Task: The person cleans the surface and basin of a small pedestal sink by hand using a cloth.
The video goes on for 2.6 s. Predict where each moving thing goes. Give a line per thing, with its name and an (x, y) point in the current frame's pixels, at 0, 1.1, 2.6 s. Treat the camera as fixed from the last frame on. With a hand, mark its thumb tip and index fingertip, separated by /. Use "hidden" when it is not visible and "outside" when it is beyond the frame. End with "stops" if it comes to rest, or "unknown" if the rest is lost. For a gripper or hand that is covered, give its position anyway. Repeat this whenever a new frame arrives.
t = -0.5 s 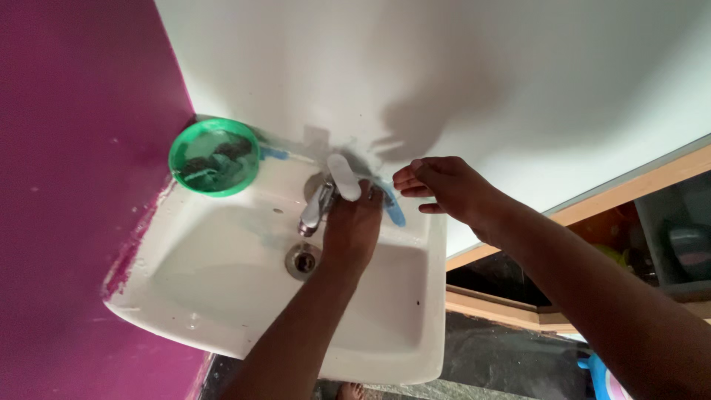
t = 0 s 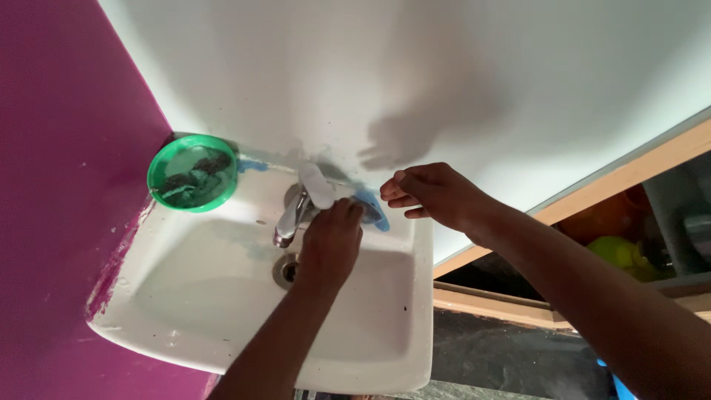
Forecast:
small blue-grey cloth: (366, 210) (290, 285) (400, 224)
left hand: (358, 230)/(362, 218) (272, 297)/(281, 279) (336, 216)/(354, 215)
right hand: (400, 172)/(387, 193) (323, 231)/(297, 241) (400, 222)/(404, 210)

